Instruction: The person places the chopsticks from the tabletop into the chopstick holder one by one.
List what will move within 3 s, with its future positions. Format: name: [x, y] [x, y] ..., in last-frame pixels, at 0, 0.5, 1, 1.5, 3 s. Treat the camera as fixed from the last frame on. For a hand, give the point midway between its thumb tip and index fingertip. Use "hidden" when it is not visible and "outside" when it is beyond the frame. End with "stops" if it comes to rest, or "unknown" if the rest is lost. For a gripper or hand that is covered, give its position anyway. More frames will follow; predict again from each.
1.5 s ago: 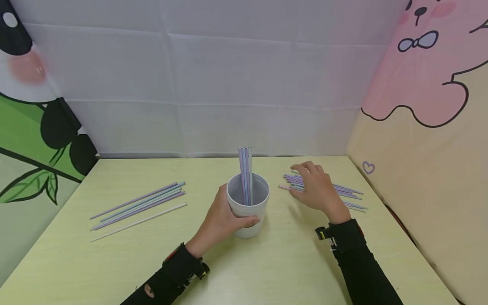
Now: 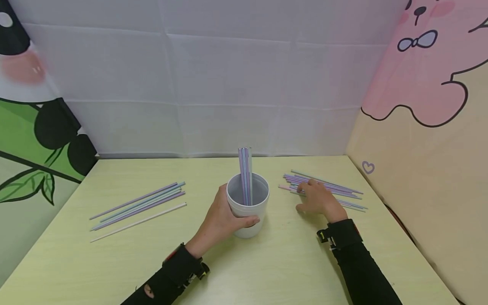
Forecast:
pale green chopstick: [327, 202] [327, 204] [327, 208] [313, 198] [270, 131]
right hand: [290, 199] [291, 200] [292, 202] [285, 190] [270, 112]

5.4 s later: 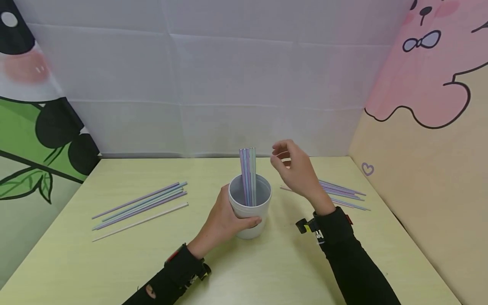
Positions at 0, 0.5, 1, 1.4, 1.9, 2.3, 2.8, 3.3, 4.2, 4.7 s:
pink chopstick: [316, 197] [316, 197] [316, 197] [316, 197] [316, 197] [316, 197] [318, 202] [317, 207] [292, 166] [282, 129]
right hand: [266, 154] [283, 167] [290, 179] [289, 185] [289, 192] [290, 198] [293, 198] [294, 200] [279, 158] [277, 123]

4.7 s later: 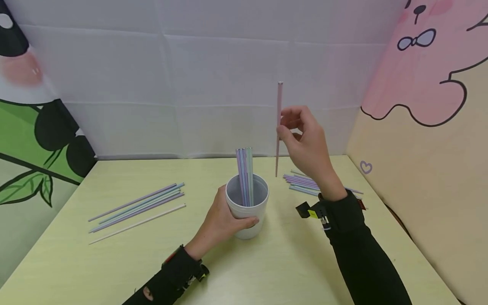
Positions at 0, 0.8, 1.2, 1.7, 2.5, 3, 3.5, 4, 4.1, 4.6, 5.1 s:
pink chopstick: [278, 129] [268, 144] [263, 162] [261, 169] [253, 176] stops
right hand: [273, 122] [263, 139] [258, 152] [256, 162] [268, 162] [286, 169] [293, 179] [292, 185] [292, 186] [293, 191] [293, 195]

